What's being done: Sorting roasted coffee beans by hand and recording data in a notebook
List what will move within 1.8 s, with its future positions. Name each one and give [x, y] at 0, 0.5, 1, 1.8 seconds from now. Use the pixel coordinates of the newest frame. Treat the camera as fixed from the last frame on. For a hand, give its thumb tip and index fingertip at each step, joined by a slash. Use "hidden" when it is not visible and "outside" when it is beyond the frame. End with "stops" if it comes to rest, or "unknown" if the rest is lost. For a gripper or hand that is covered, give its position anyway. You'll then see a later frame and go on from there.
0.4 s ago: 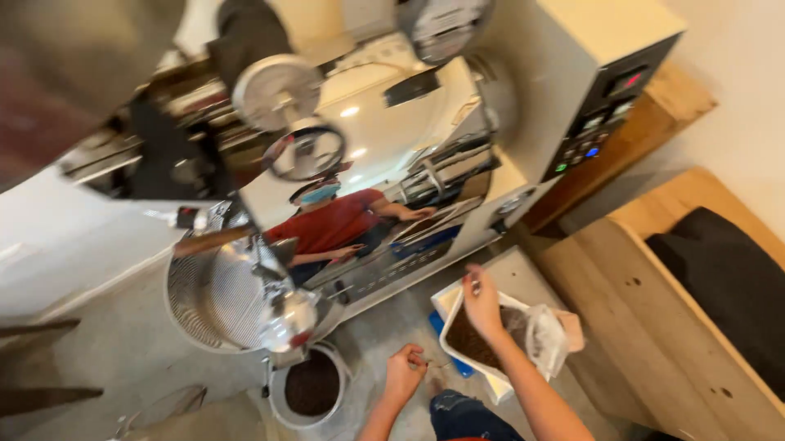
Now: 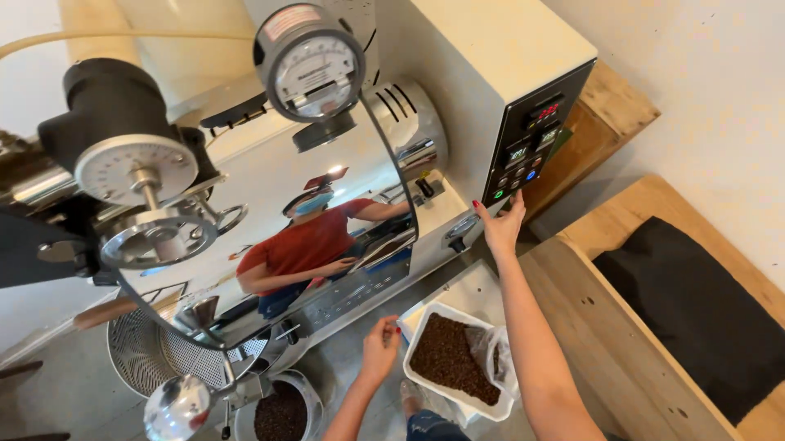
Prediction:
left hand: [395, 333]/[400, 320] [388, 343]/[394, 330] [356, 380]/[354, 387] outside
right hand: [477, 201]/[521, 190] [480, 195]/[518, 182] [436, 283]/[451, 267] [188, 415]/[185, 401]

